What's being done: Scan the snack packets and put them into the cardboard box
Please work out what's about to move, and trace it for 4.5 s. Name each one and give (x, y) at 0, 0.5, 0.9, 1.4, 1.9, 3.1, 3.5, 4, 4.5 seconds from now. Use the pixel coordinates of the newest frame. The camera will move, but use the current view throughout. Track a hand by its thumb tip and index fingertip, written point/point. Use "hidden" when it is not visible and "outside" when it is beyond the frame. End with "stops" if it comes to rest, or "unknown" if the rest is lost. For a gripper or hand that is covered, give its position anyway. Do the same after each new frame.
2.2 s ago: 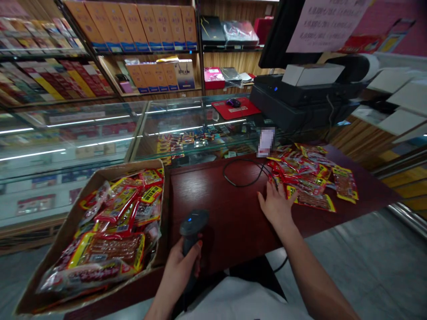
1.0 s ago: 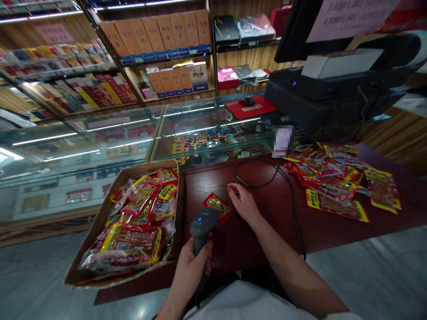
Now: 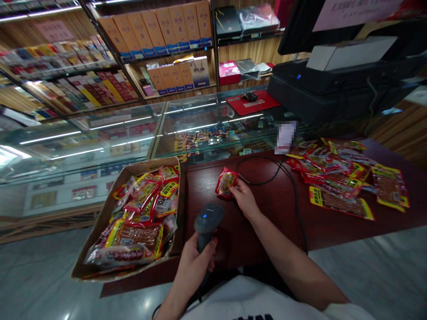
dark handheld barcode scanner: (207, 229) (207, 231) (206, 230) (195, 235) (204, 229) (199, 232) (201, 234) stops
small red snack packet: (226, 183) (226, 182) (227, 182) (157, 191) (149, 203) stops
slim clear snack packet: hidden hidden hidden hidden hidden (232, 218) (232, 211) (225, 197) (228, 196)
left hand: (218, 240)/(215, 235) (218, 242)/(216, 238) (216, 240)/(214, 236) (209, 239)/(206, 236) (215, 235)/(212, 232) (211, 239)/(208, 234) (212, 241)/(210, 237) (212, 246)/(208, 247) (212, 248)/(209, 247)
right hand: (228, 185)/(228, 180) (229, 187)/(229, 180) (229, 186)/(230, 181) (167, 189)/(169, 176) (295, 153)/(304, 140) (233, 212)/(231, 206) (239, 210)/(233, 205) (230, 200)/(222, 194) (234, 199)/(225, 194)

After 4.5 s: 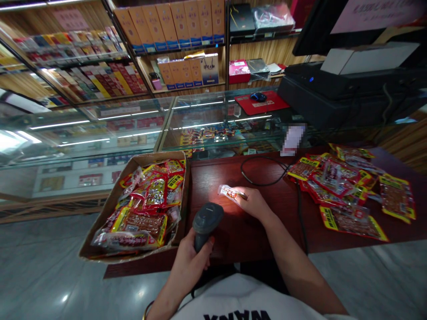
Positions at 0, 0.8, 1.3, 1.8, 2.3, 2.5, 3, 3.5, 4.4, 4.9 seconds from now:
dark handheld barcode scanner: (206, 228) (205, 228) (199, 234) (202, 230) (208, 222) (209, 221) (208, 223) (197, 231) (206, 225) (196, 224)
slim clear snack packet: (231, 193) (231, 194) (233, 194) (232, 195) (231, 197) (233, 198) (235, 194) (156, 178) (177, 166) (177, 166)
yellow-edged snack packet: (304, 169) (304, 169) (304, 169) (304, 169) (304, 169) (304, 169) (304, 169) (304, 169) (302, 170) (230, 202)
left hand: (214, 241)/(210, 239) (212, 241)/(210, 241) (205, 248)/(203, 249) (206, 243)/(205, 247) (214, 234)/(212, 233) (213, 235)/(212, 234) (213, 235)/(212, 234) (209, 241)/(204, 242) (217, 235)/(213, 233) (206, 231)/(203, 228)
right hand: (237, 197)/(229, 191) (237, 197)/(229, 192) (236, 196)/(230, 192) (236, 197)/(229, 193) (237, 199)/(229, 195) (237, 200)/(228, 195) (237, 194)/(231, 189) (166, 177)/(163, 163) (298, 176)/(294, 166) (220, 221)/(218, 207)

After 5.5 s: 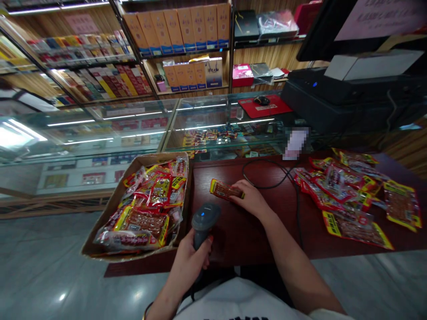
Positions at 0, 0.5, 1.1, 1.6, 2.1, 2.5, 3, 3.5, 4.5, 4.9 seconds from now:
yellow-edged snack packet: (225, 190) (235, 193) (236, 194) (191, 182) (172, 186) stops
slim clear snack packet: hidden hidden hidden hidden hidden hidden (243, 206) (236, 200) (242, 186) (242, 186)
left hand: (214, 237)/(210, 236) (217, 235)/(211, 236) (215, 239)/(212, 241) (211, 235)/(209, 233) (213, 232)/(209, 229) (222, 232)/(217, 229) (212, 231)/(209, 228) (217, 236)/(214, 232) (219, 231)/(216, 229) (217, 229)/(214, 227)
right hand: (232, 198)/(230, 189) (240, 192)/(235, 187) (240, 193)/(236, 188) (197, 184)/(191, 176) (288, 181)/(289, 170) (313, 181)/(311, 178) (247, 218)/(243, 210) (238, 207)/(237, 197) (244, 188)/(244, 188) (244, 188)/(244, 189)

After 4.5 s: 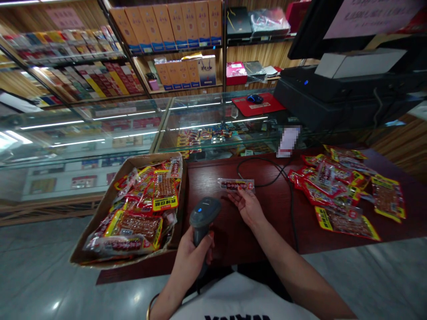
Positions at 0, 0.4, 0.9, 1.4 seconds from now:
dark handheld barcode scanner: (203, 222) (202, 223) (197, 228) (195, 227)
slim clear snack packet: (237, 186) (237, 186) (210, 182) (125, 209)
left hand: (214, 232)/(210, 230) (211, 231)/(209, 228) (206, 232)/(204, 230) (205, 232)/(203, 230)
right hand: (238, 188)/(239, 187) (238, 188)/(239, 188) (216, 183)/(215, 183) (244, 178)/(240, 171)

